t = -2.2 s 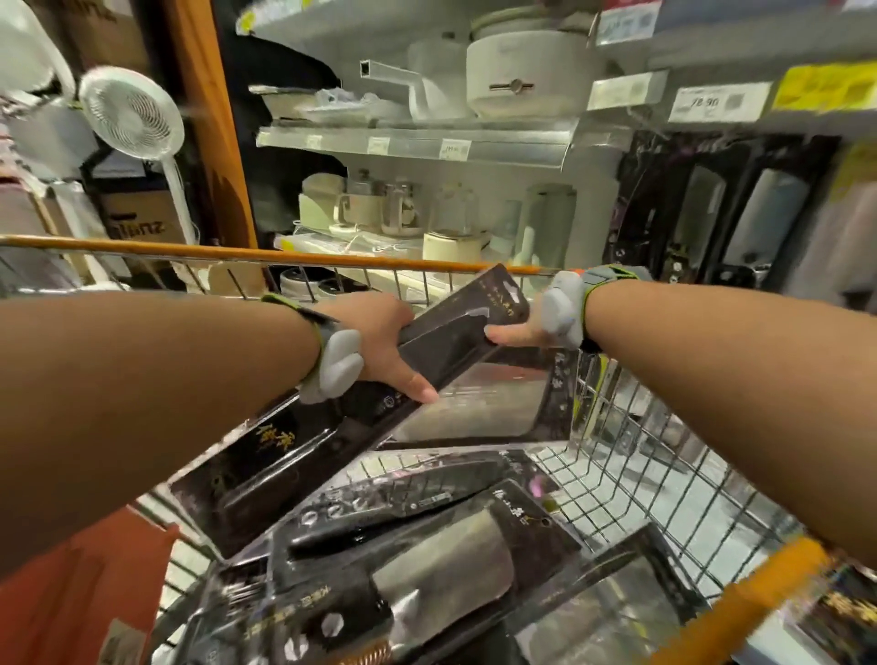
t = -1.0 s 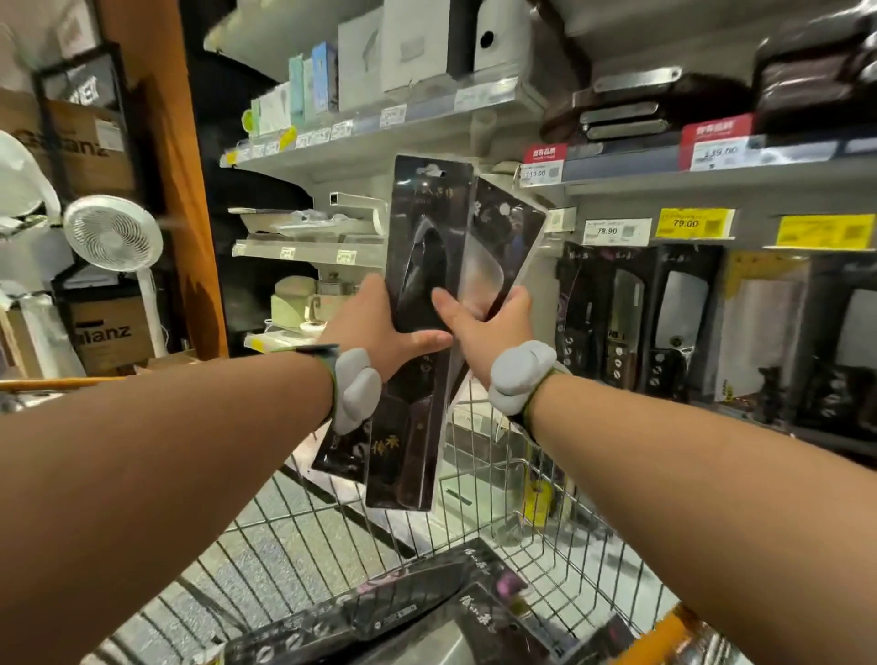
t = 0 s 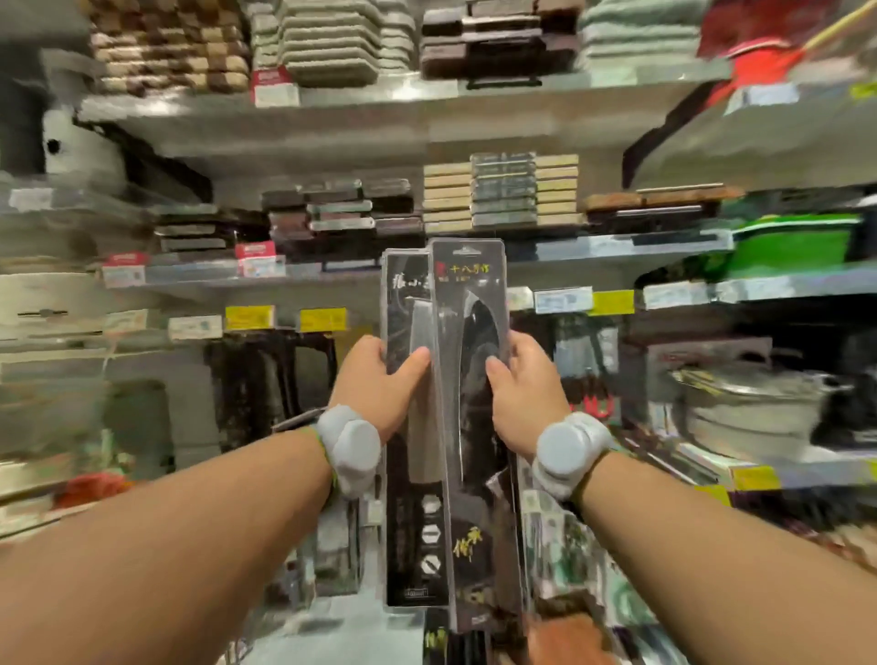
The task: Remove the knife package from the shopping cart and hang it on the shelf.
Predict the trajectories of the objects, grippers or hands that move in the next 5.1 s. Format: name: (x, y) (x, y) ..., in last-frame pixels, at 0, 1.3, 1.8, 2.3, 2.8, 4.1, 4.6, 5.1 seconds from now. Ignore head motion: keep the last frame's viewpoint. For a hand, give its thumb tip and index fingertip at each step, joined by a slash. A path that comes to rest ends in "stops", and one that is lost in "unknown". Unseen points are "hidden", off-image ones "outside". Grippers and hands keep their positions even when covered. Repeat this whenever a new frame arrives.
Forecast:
slim black knife package with gold lettering: (477, 432) (541, 663) (561, 660) (562, 614) (552, 588) hidden hidden hidden
wood-handled chef's cleaver package: (417, 432) (507, 651) (489, 653) (512, 645) (502, 635) (512, 628) (505, 569) (484, 519)
white 79.90 price tag: hidden (531, 509) (531, 509) (533, 503) (534, 490) (539, 508) stops
left hand: (429, 349)/(395, 371) (499, 545)/(499, 552) (502, 554)/(507, 527) (504, 551)/(514, 505) (500, 544)/(522, 489) (502, 533)/(511, 532) (484, 479)/(472, 444) (478, 459)/(467, 415)
right hand: (488, 360)/(485, 337) (553, 631)/(555, 618) (571, 616)/(573, 597) (575, 587)/(582, 567) (568, 576)/(571, 551) (521, 649)/(528, 644) (521, 579)/(524, 586) (502, 513)/(511, 503)

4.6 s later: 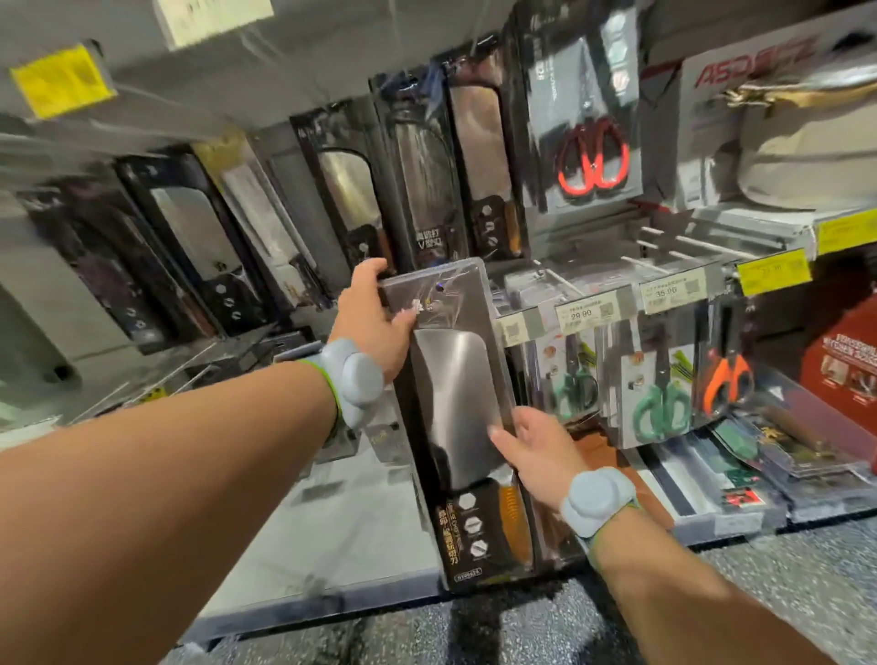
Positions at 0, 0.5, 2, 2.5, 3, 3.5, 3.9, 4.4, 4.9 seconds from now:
wood-handled chef's cleaver package: (463, 422) (423, 363) (541, 172) (538, 160) (536, 168) (534, 163) (533, 182) (499, 181) (477, 161)
left hand: (412, 306)/(387, 257) (396, 277)/(368, 211) (495, 52)/outside (496, 27)/outside (490, 27)/outside outside (490, 80)/outside (501, 183)/(465, 94) (489, 235)/(473, 214)
right hand: (490, 428)/(495, 436) (451, 349)/(467, 333) (566, 121)/(580, 121) (570, 122)/(581, 115) (569, 129)/(581, 117) (572, 96)/(571, 141) (559, 99)/(570, 139) (522, 273)/(522, 269) (505, 182)/(523, 225)

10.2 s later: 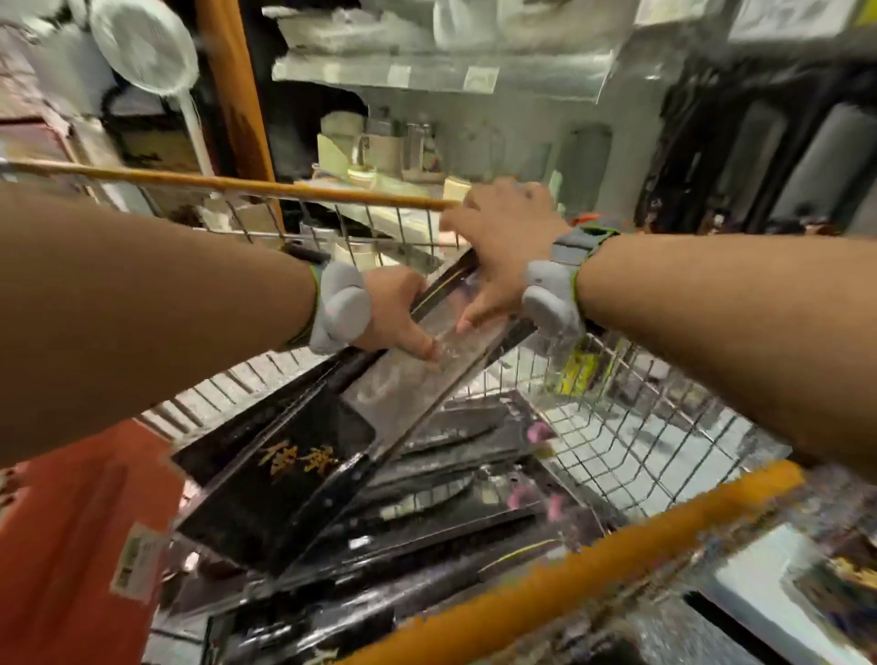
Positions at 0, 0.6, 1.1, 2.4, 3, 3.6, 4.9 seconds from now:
black-handled cleaver package with gold lettering: (359, 411) outside hidden outside outside outside outside
wood-handled chopping cleaver package: (274, 418) outside outside outside outside (847, 654) hidden

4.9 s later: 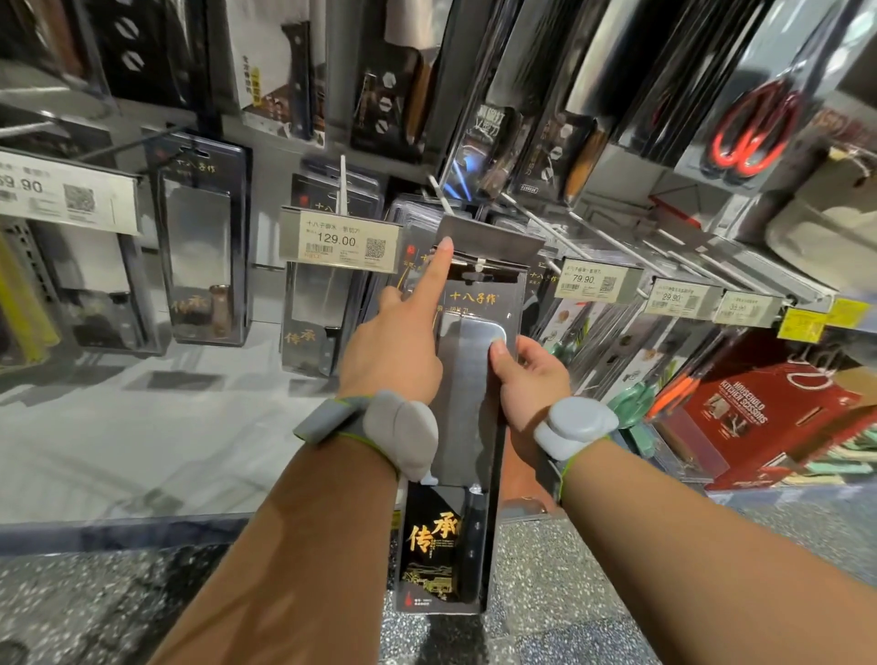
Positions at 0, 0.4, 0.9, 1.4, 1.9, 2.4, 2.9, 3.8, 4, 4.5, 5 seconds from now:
black-handled cleaver package with gold lettering: (459, 439) (463, 429) (443, 395) stops
wood-handled chopping cleaver package: hidden hidden hidden (452, 454) (640, 406) (775, 252) outside outside outside (820, 76) (738, 47)
white 49.90 price tag: (488, 240) (488, 242) (487, 244) (487, 259) (485, 278) stops
left hand: (411, 341)/(448, 233) (397, 331)/(440, 232) (403, 337)/(436, 231) (437, 341)/(453, 256) (602, 288)/(596, 245) (738, 68)/(724, 30) outside outside outside (823, 29)/outside (666, 132)/(676, 45)
right hand: (492, 339)/(482, 345) (485, 334)/(475, 333) (461, 304)/(472, 302) (477, 410)/(478, 427) (683, 328)/(708, 363) (771, 264)/(758, 255) outside/(859, 183) outside outside (848, 15)/(814, 59) (719, 136)/(708, 183)

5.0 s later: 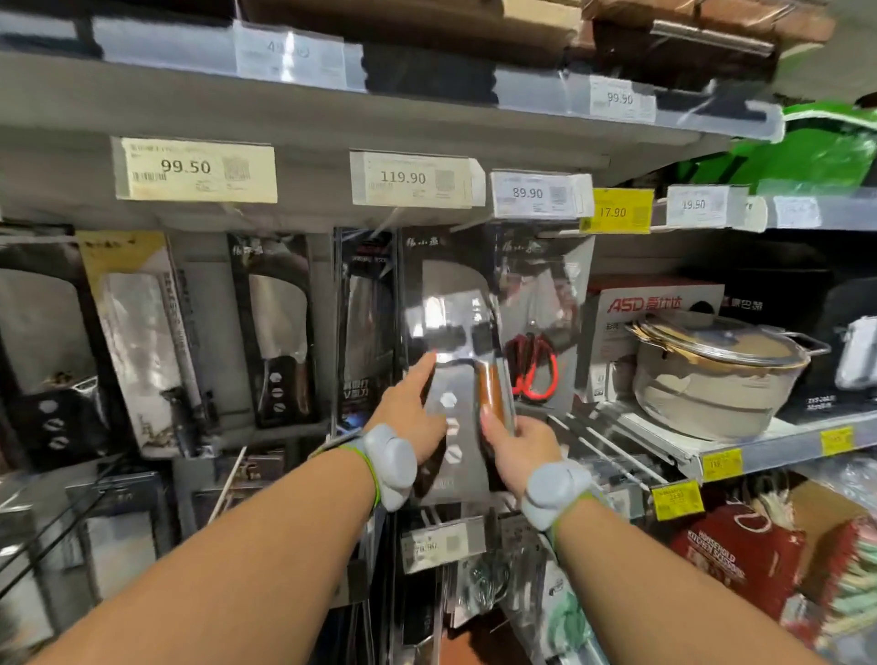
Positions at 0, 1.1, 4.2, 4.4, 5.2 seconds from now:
wood-handled chopping cleaver package: (455, 363) (439, 399) hidden hidden hidden
left hand: (441, 417)/(432, 351) outside unknown
right hand: (481, 410)/(488, 446) outside unknown

